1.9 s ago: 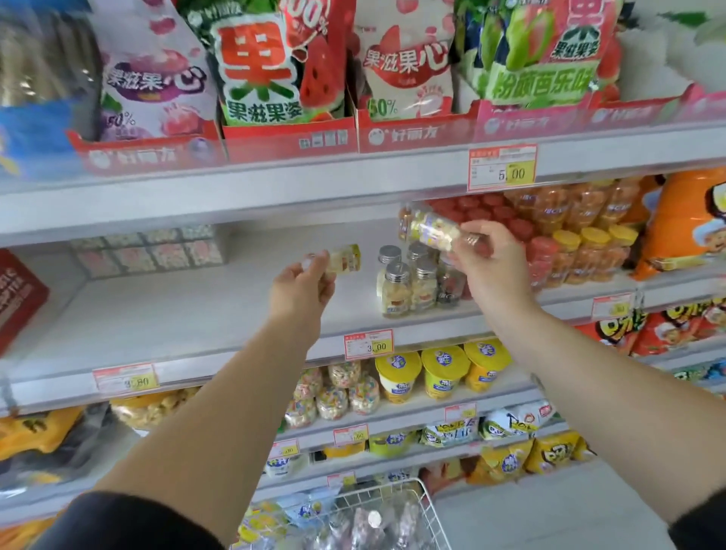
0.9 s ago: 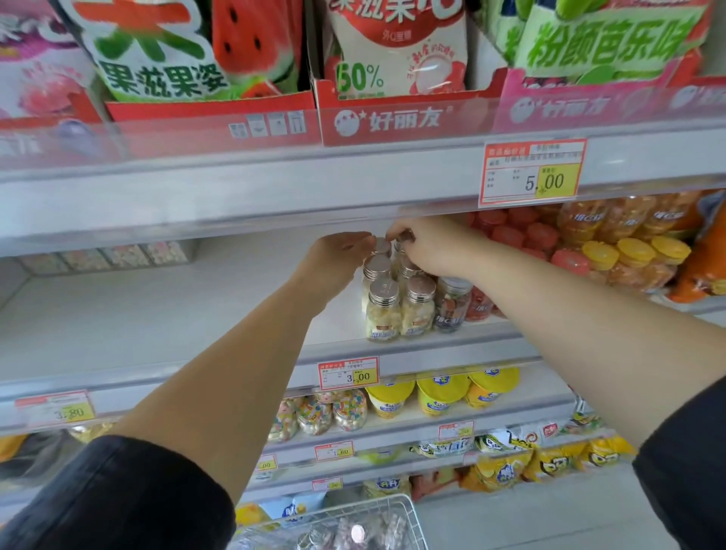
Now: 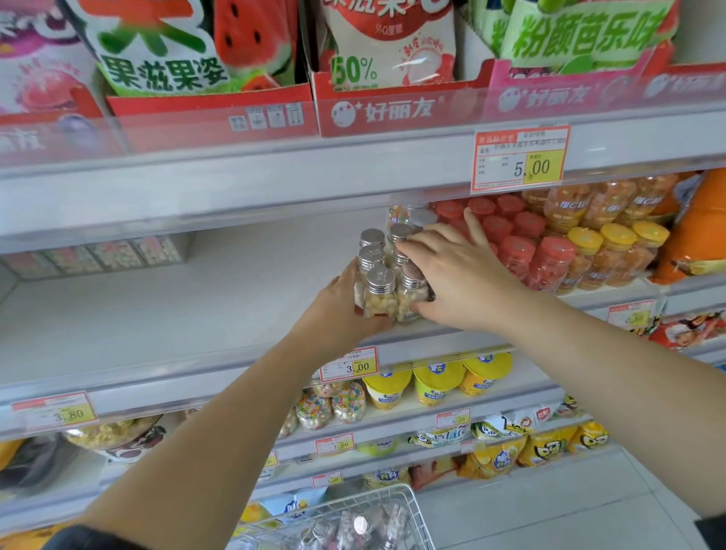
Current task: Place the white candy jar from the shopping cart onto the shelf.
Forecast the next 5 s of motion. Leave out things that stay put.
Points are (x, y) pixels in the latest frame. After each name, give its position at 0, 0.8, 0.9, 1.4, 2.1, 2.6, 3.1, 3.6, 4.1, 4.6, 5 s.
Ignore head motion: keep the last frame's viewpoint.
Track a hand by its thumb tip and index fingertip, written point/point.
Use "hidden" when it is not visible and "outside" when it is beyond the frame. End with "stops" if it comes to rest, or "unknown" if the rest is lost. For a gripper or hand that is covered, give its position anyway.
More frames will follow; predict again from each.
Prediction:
white candy jar with silver lid: (372, 242) (361, 224) (359, 223) (356, 216) stops
white candy jar with silver lid: (400, 236) (387, 222) (386, 221) (385, 213) stops
white candy jar with silver lid: (380, 295) (371, 273) (371, 271) (367, 268) (367, 264) (364, 255) stops
white candy jar with silver lid: (412, 293) (401, 276) (399, 273) (394, 269) (395, 261) (393, 257) stops
white candy jar with silver lid: (369, 264) (360, 244) (360, 242) (354, 233) stops
white candy jar with silver lid: (403, 255) (393, 242) (392, 240) (389, 228) stops
left hand: (393, 321)/(377, 263) (383, 296)/(363, 241) (382, 294)/(362, 240) (365, 296)/(342, 256) (369, 305)/(377, 286) (362, 295)/(374, 278) (314, 435)/(333, 427) outside outside outside outside
right hand: (412, 304)/(397, 239) (399, 286)/(390, 229) (398, 281)/(390, 227) (402, 306)/(399, 244) (384, 330)/(383, 293) (370, 326)/(381, 290) (383, 472)/(363, 461) outside outside/(413, 544) outside outside/(430, 549)

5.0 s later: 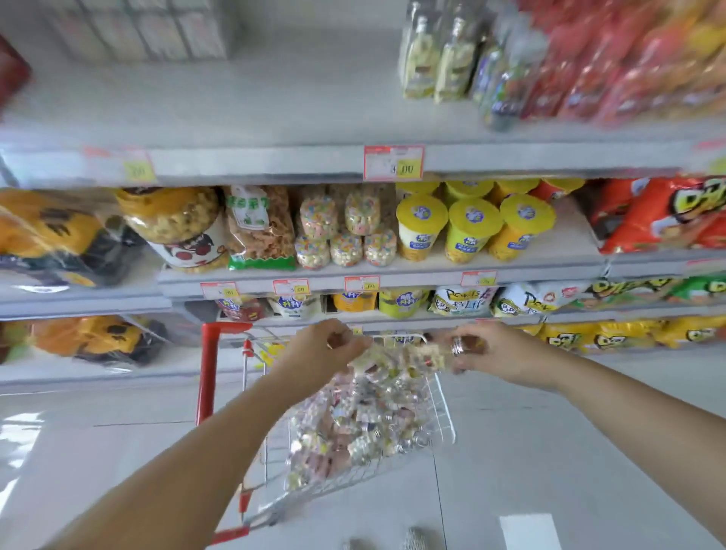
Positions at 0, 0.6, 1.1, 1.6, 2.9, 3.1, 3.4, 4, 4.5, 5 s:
white candy jar with silver lid: (365, 357) (381, 155) (406, 81) (421, 81) (429, 73) stops
white candy jar with silver lid: (440, 354) (490, 147) (471, 71) (462, 85) (465, 65) stops
left hand: (370, 340)/(351, 354) (393, 122)/(363, 132) (427, 68)/(397, 59) (442, 76)/(405, 63) (340, 282)/(350, 277) (304, 343)/(313, 335) (316, 427)/(324, 419) (389, 447)/(408, 431) (397, 445)/(398, 430) (359, 341)/(361, 348)
right hand: (447, 368)/(442, 348) (502, 165)/(495, 124) (474, 57)/(471, 22) (465, 71)/(462, 27) (410, 292)/(399, 290) (404, 349)/(398, 351) (419, 421)/(419, 424) (423, 445)/(406, 437) (410, 437)/(410, 428) (431, 367)/(421, 353)

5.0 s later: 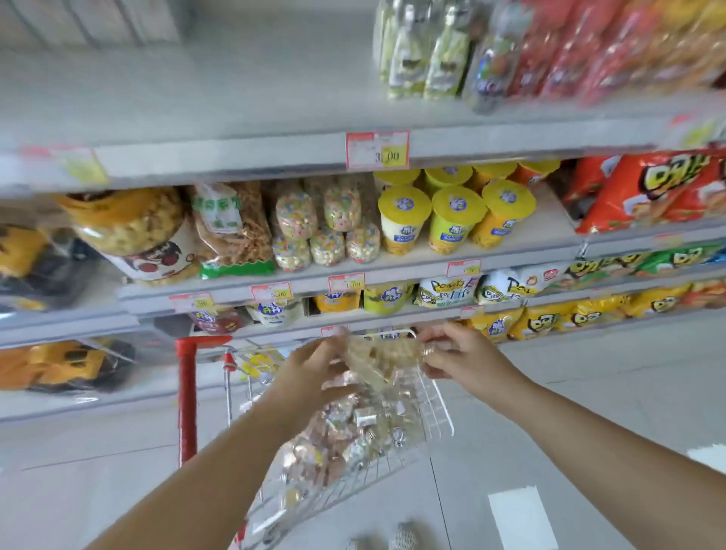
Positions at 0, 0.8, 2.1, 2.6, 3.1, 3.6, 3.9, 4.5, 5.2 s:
white candy jar with silver lid: (408, 59) (408, 59) (408, 59) (403, 32) stops
white candy jar with silver lid: (447, 59) (447, 59) (447, 59) (447, 59) (439, 6) outside outside (449, 3) (449, 3)
white candy jar with silver lid: (363, 361) (364, 103) (402, 62) (407, 68) (408, 71) (408, 71) (410, 69) (410, 58) (410, 58)
white candy jar with silver lid: (403, 353) (495, 111) (453, 54) (450, 64) (447, 73) (445, 72) (444, 70) (447, 59) (447, 59)
left hand: (353, 344)/(355, 351) (362, 63)/(355, 79) (411, 67)/(396, 41) (414, 72)/(398, 45) (409, 81)/(394, 47) (410, 88)/(393, 58) (411, 91)/(393, 60) (369, 112)/(375, 82) (281, 432)/(297, 420)
right hand: (430, 363)/(418, 349) (514, 112)/(516, 66) (423, 27)/(461, 16) (428, 56)/(462, 28) (452, 74)/(445, 8) (441, 72)/(434, 25) (446, 73)/(444, 31) (454, 119)/(446, 95) (383, 431)/(384, 429)

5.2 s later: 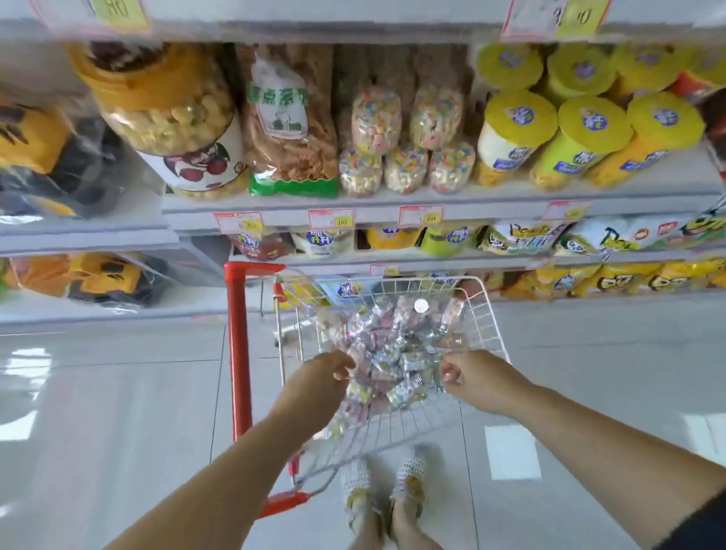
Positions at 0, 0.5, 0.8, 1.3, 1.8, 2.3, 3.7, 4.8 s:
white candy jar with silver lid: hidden hidden hidden (389, 363) (450, 231) outside outside outside
white candy jar with silver lid: hidden hidden hidden (444, 365) (639, 249) outside outside outside
left hand: (339, 377)/(356, 366) (345, 408)/(369, 384) (348, 392)/(366, 379) (398, 373)/(391, 367) (480, 183)/(444, 204) outside outside outside
right hand: (446, 387)/(446, 384) (466, 392)/(445, 374) (461, 391)/(441, 385) (455, 353)/(450, 353) (717, 167)/(629, 201) outside outside outside

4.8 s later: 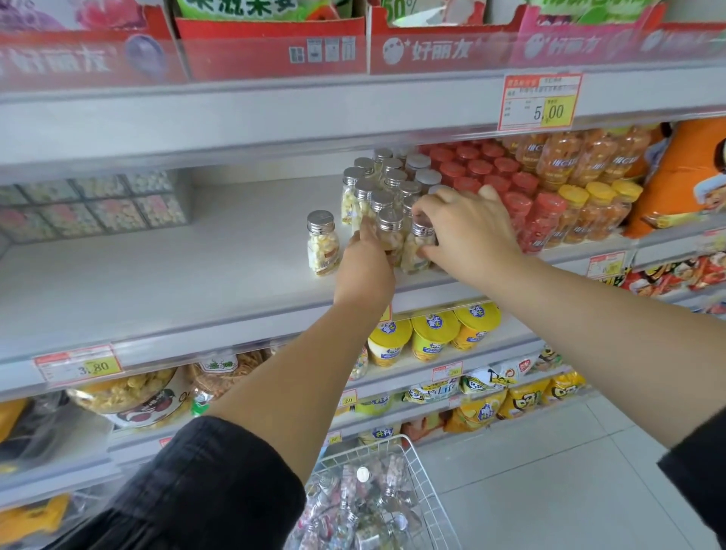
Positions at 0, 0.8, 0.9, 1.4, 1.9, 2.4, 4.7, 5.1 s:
white candy jar with silver lid: (352, 189) (352, 189) (352, 189) (352, 189) (362, 177) stops
white candy jar with silver lid: (323, 244) (323, 244) (323, 244) (323, 244) (323, 244) (323, 242) (364, 140) (366, 140)
left hand: (373, 262)/(361, 216) (376, 243)/(378, 210) (335, 213)/(349, 180) (327, 189)/(342, 206) (332, 180)/(353, 199) (326, 230)/(320, 220) (344, 165)/(355, 167) (340, 165)/(347, 160)
right hand: (422, 249)/(420, 216) (416, 275)/(410, 252) (409, 289)/(396, 275) (381, 286)/(379, 265) (379, 284)/(379, 258) (386, 294)/(381, 270) (371, 146)/(375, 146) (364, 149)/(366, 140)

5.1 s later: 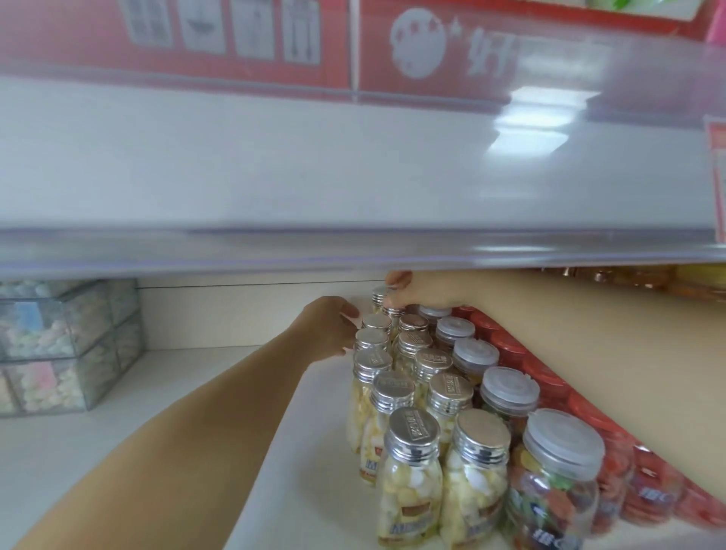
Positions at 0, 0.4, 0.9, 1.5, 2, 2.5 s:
white candy jar with silver lid: (380, 301) (374, 304) (366, 309) (357, 314) stops
left hand: (346, 331)/(356, 324) (330, 387)/(352, 355) (342, 384)/(353, 357) (344, 335)/(345, 314) (346, 323)/(339, 301) (353, 403)/(376, 368)
right hand: (378, 311)/(382, 301) (380, 339)/(361, 332) (384, 333)/(356, 325) (395, 306)/(381, 301) (405, 327)/(395, 334) (409, 337)/(397, 330)

